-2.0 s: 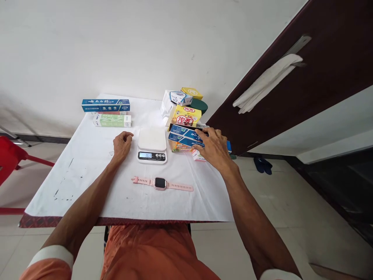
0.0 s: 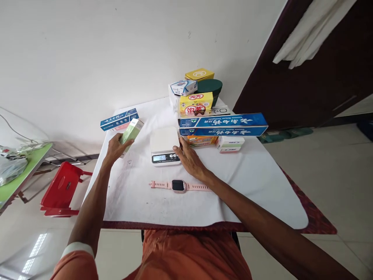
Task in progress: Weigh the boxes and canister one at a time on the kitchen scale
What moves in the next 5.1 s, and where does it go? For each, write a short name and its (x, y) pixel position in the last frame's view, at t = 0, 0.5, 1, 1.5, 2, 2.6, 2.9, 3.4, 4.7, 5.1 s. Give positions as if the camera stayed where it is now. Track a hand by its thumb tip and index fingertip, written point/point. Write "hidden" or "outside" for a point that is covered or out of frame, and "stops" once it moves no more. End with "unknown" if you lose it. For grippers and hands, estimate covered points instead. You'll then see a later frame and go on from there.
green and white toothpaste box: (131, 134) (146, 134) (157, 136) (153, 139) (153, 139) (155, 138) (151, 125) (209, 96) (202, 106) (202, 106)
left hand: (132, 140)/(126, 138) (145, 144)/(138, 138) (155, 146)/(151, 137) (126, 136)/(128, 135) (139, 134)/(137, 129) (153, 146)/(149, 133) (150, 134)/(143, 124) (205, 108)/(198, 91) (126, 123)/(121, 116) (120, 130)/(114, 125)
right hand: (173, 147)/(174, 134) (171, 142)/(172, 134) (175, 141)/(173, 135) (186, 166)/(184, 151) (178, 145)/(178, 156) stops

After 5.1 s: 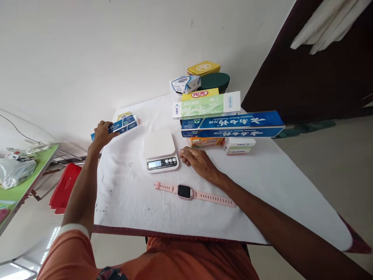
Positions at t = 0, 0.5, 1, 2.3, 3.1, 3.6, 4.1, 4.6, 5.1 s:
blue toothpaste box: (116, 128) (149, 144) (156, 144) (145, 142) (203, 85) (205, 83) (201, 89) stops
left hand: (120, 133)/(114, 127) (149, 152)/(147, 140) (154, 152)/(151, 132) (138, 151)/(135, 139) (194, 96)/(185, 87) (195, 99)/(187, 83) (126, 117)/(112, 109) (131, 129)/(122, 120) (127, 136)/(122, 134)
right hand: (181, 148)/(182, 160) (188, 145)/(185, 159) (188, 145)/(186, 161) (186, 144)/(188, 163) (184, 145)/(189, 163) stops

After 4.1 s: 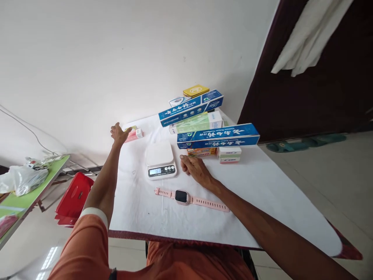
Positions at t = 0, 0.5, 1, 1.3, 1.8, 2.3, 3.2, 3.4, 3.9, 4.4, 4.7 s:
pink and white toothpaste box: (133, 135) (134, 134) (132, 141) (131, 143) (158, 154) (155, 154) (159, 152) (152, 151) (204, 126) (204, 132) (204, 132)
left hand: (132, 129)/(121, 123) (136, 140)/(129, 132) (132, 146)/(128, 144) (131, 150)/(128, 144) (152, 159)/(154, 149) (120, 148)/(111, 143) (154, 159)/(153, 148) (148, 157)/(145, 148) (199, 136)/(190, 123) (167, 128)/(165, 125) (136, 130)/(124, 126)

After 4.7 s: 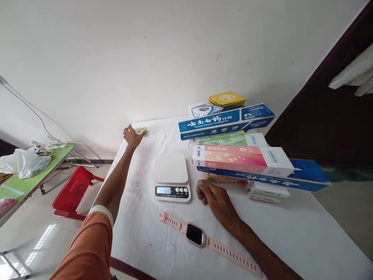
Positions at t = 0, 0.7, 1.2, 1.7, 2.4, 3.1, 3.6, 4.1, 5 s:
yellow Safeguard soap box: (140, 131) (146, 141) (169, 167) (168, 168) (168, 168) (156, 171) outside (264, 190) (235, 144)
left hand: (145, 132)/(133, 127) (151, 146)/(141, 134) (178, 174)/(164, 156) (134, 156)/(130, 149) (156, 171)/(161, 146) (153, 180)/(149, 162) outside/(258, 264) (248, 213)/(239, 168) (200, 156)/(191, 138)

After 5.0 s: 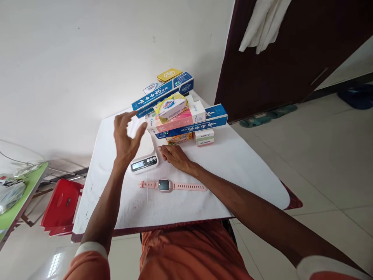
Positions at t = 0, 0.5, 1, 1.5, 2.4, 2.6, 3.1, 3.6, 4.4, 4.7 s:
blue toothpaste box: (163, 93) (162, 95) (159, 96) (109, 147) (135, 151) (134, 151) (134, 151) (130, 151) (112, 124) (109, 126)
left hand: (146, 124)/(138, 113) (148, 113)/(140, 97) (148, 113)/(143, 102) (103, 158)/(98, 145) (128, 157)/(122, 140) (103, 153)/(96, 144) (128, 157)/(113, 140) (125, 158)/(125, 147) (114, 130)/(110, 123) (133, 111)/(122, 100)
right hand: (159, 148)/(164, 158) (157, 147)/(164, 159) (158, 147)/(164, 159) (159, 145)/(164, 158) (164, 141)/(165, 158) (163, 142)/(165, 159) stops

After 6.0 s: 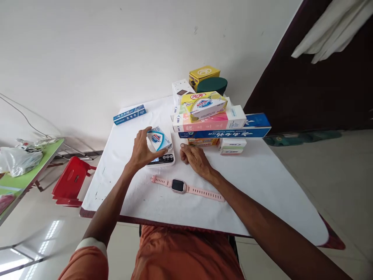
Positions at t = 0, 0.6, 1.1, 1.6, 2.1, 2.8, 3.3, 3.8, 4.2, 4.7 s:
yellow Safeguard soap box: (206, 105) (206, 105) (206, 105) (206, 105) (206, 105) (206, 105) (206, 105) (206, 105) (207, 104) (151, 123)
white and blue Safeguard soap box: (159, 141) (157, 143) (157, 144) (156, 144) (131, 121) (132, 118) (132, 118) (132, 118) (132, 118) hidden
left hand: (165, 150)/(154, 127) (164, 152)/(151, 130) (118, 141)/(106, 135) (162, 152)/(149, 133) (139, 124)/(126, 120) (138, 115)/(122, 113) (218, 118)/(206, 94) (183, 97)/(178, 93) (207, 110)/(199, 90) (155, 132)/(147, 117)

